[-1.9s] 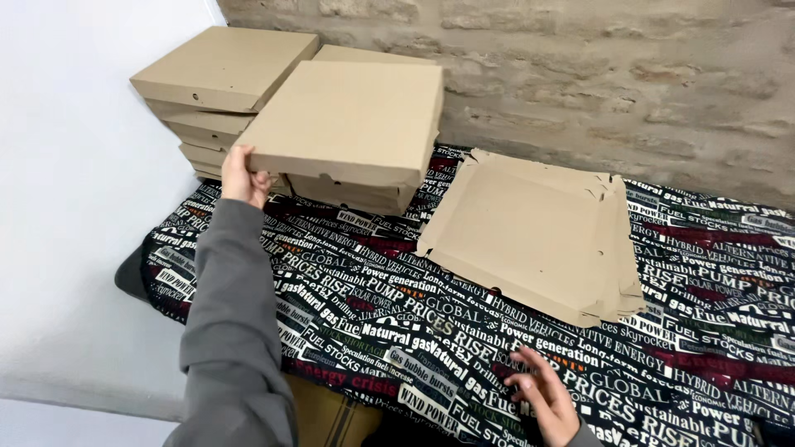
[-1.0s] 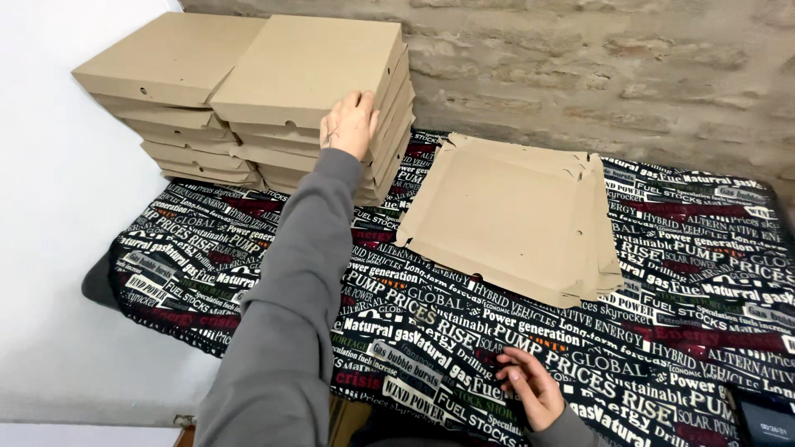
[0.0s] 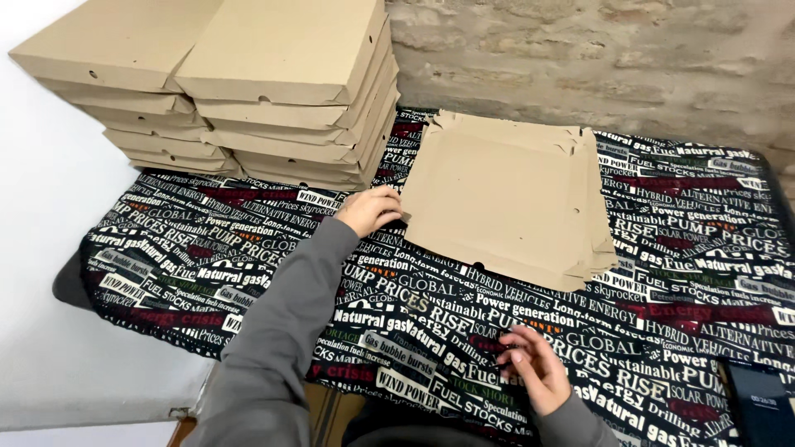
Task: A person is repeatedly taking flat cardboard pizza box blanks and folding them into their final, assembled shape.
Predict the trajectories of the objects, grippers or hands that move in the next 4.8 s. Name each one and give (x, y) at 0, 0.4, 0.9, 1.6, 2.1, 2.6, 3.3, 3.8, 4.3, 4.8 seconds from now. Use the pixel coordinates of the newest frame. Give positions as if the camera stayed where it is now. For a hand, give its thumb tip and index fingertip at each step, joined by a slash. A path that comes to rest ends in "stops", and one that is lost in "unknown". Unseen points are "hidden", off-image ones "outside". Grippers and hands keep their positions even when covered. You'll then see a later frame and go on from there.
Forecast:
cardboard pizza box lid blank: (497, 199) (508, 194) (507, 202) (493, 185) (492, 206) (472, 199) (484, 208) (490, 199) (486, 200) (494, 236)
left hand: (400, 214)/(398, 213) (424, 237)/(427, 236) (437, 255)/(433, 252) (420, 240)/(417, 241) (394, 220)/(382, 196) (465, 305)/(460, 289) (472, 308)/(470, 296) (469, 288)/(464, 291) (467, 283)/(463, 282) (454, 386)/(485, 335)
right hand: (517, 355)/(512, 329) (528, 265)/(533, 256) (507, 269)/(516, 270) (603, 253)/(626, 243) (535, 275)/(544, 238) (494, 281)/(496, 270) (504, 272)/(516, 270) (498, 278)/(507, 275) (531, 255)/(543, 241) (596, 253)/(615, 236)

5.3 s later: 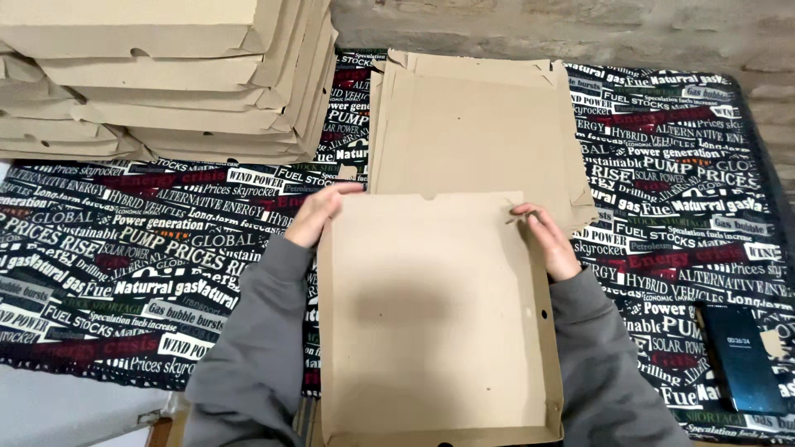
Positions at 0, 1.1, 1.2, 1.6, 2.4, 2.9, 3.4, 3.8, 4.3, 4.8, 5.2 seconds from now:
cardboard pizza box lid blank: (435, 317) (428, 320) (425, 320) (438, 323) (447, 320) (451, 321) (451, 263) (451, 198) (481, 170) (448, 75) outside
left hand: (343, 199)/(367, 188) (344, 176)/(361, 190) (317, 174)/(368, 192) (326, 200)/(365, 185) (356, 208)/(360, 198) (363, 220)/(366, 208) (348, 249)/(357, 206) (339, 203)/(340, 173) (372, 222)/(360, 178) (284, 179)/(268, 138) (160, 69)/(98, 71)
right hand: (528, 215)/(512, 208) (533, 214)/(511, 209) (531, 214)/(504, 208) (532, 216)/(510, 209) (536, 216)/(519, 217) (547, 211)/(528, 212) (587, 200)/(572, 202) (586, 212)/(534, 190) (554, 221)/(554, 202) (579, 210)/(542, 207) (529, 216)/(510, 208)

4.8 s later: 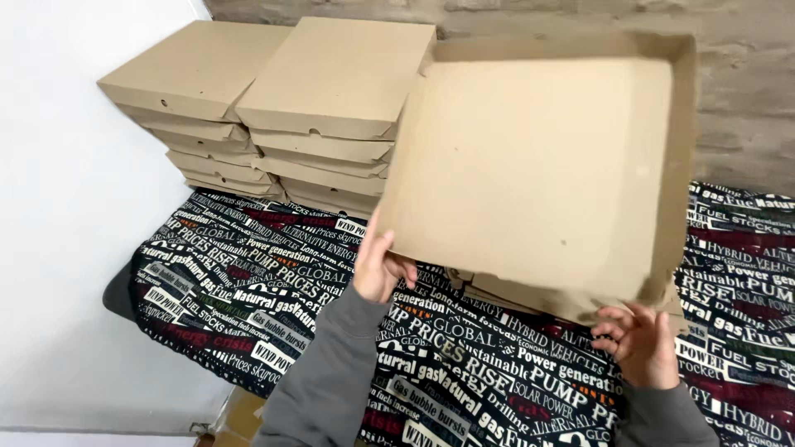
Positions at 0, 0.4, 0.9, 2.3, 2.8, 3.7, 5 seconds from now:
cardboard pizza box lid blank: (540, 171) (338, 68) (343, 87) stops
cardboard pizza box base blank: (558, 222) (558, 222) (558, 222) (574, 246) (561, 245) (559, 249) (571, 207)
left hand: (392, 230)/(385, 198) (336, 143)/(295, 140) (451, 209)/(448, 183) (470, 298)/(475, 290) (482, 294)/(486, 292) (481, 301)/(483, 295) (473, 285)/(479, 282)
right hand: (662, 312)/(621, 303) (606, 310)/(586, 299) (592, 311)/(581, 299) (576, 313)/(581, 311) (555, 319)/(562, 317) outside (672, 302)/(658, 279)

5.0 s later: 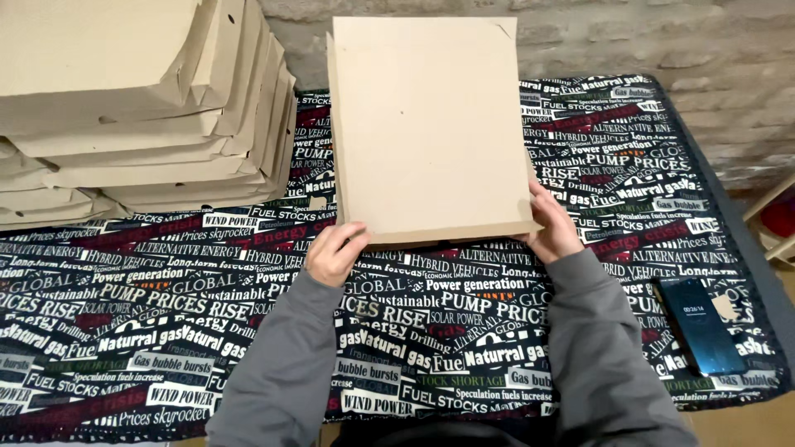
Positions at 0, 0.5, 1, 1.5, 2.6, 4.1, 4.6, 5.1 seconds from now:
cardboard pizza box lid blank: (93, 52) (93, 52) (93, 52) (85, 46) (450, 172) (432, 153) (392, 193) (367, 252)
cardboard pizza box base blank: (431, 134) (436, 181) (432, 185) (433, 185) hidden hidden (360, 74) (317, 160)
left hand: (365, 240)/(370, 235) (379, 259)/(366, 243) (213, 90)/(145, 42) (153, 73)/(181, 50) (363, 244)/(347, 255) (368, 227)/(344, 226) (260, 193)/(287, 170) (248, 206)/(270, 190)
right hand: (535, 196)/(522, 179) (519, 219)/(523, 201) (521, 212)/(522, 200) (527, 203)/(528, 197) (511, 223)/(526, 229) (503, 209)/(522, 199) (495, 220)/(493, 208) (477, 233)/(470, 235)

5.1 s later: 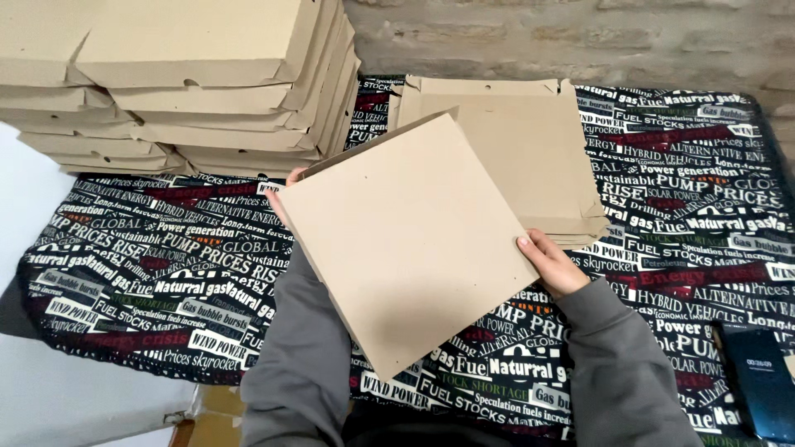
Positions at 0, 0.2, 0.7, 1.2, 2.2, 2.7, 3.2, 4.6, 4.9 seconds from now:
cardboard pizza box lid blank: (407, 238) (410, 234) (413, 230) (414, 235) (461, 226) (498, 160) (195, 5) (177, 6) (177, 6)
left hand: (303, 176)/(325, 164) (294, 166)/(316, 157) (293, 171)/(314, 168) (287, 181)/(306, 167) (350, 177)/(343, 162) (393, 210)/(384, 166) (192, 146)/(144, 128) (392, 168)/(387, 150) (400, 226)/(405, 215)
right hand: (522, 238)/(514, 239) (524, 234)/(516, 235) (529, 230)/(517, 226) (526, 232)/(517, 226) (563, 226)/(564, 200) (601, 216)/(582, 183) (564, 219)/(544, 202) (526, 234)/(530, 215) (528, 236)/(529, 220)

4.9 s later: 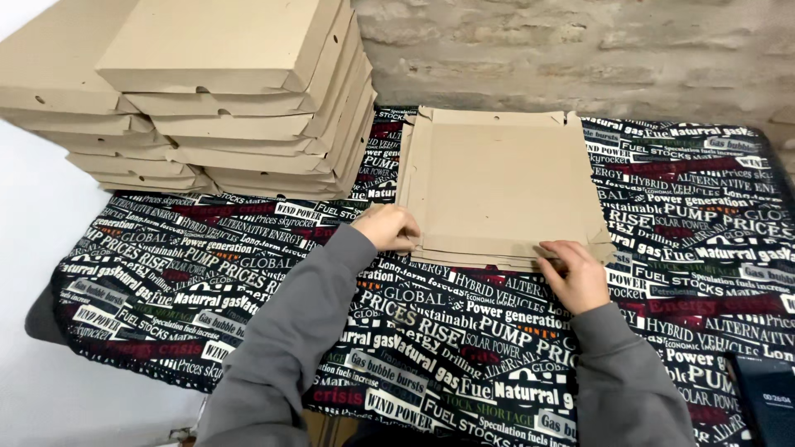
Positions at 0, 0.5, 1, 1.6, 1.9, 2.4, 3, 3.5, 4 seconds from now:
cardboard pizza box lid blank: (499, 184) (507, 190) (503, 194) (504, 194) (501, 193) (488, 189) (472, 202) (478, 199) (479, 203)
left hand: (413, 248)/(418, 237) (424, 221)/(429, 223) (438, 274)/(435, 261) (442, 263)/(440, 260) (439, 261)/(438, 255) (397, 228)/(396, 225) (480, 302)/(473, 274) (482, 291)/(468, 297) (489, 306)/(475, 296)
right hand: (539, 260)/(540, 245) (529, 264)/(534, 241) (543, 252)/(548, 253) (525, 262)/(527, 260) (518, 266)/(521, 249) (581, 251)/(587, 220) (510, 284)/(515, 273) (505, 283)/(513, 273) (502, 290)/(503, 280)

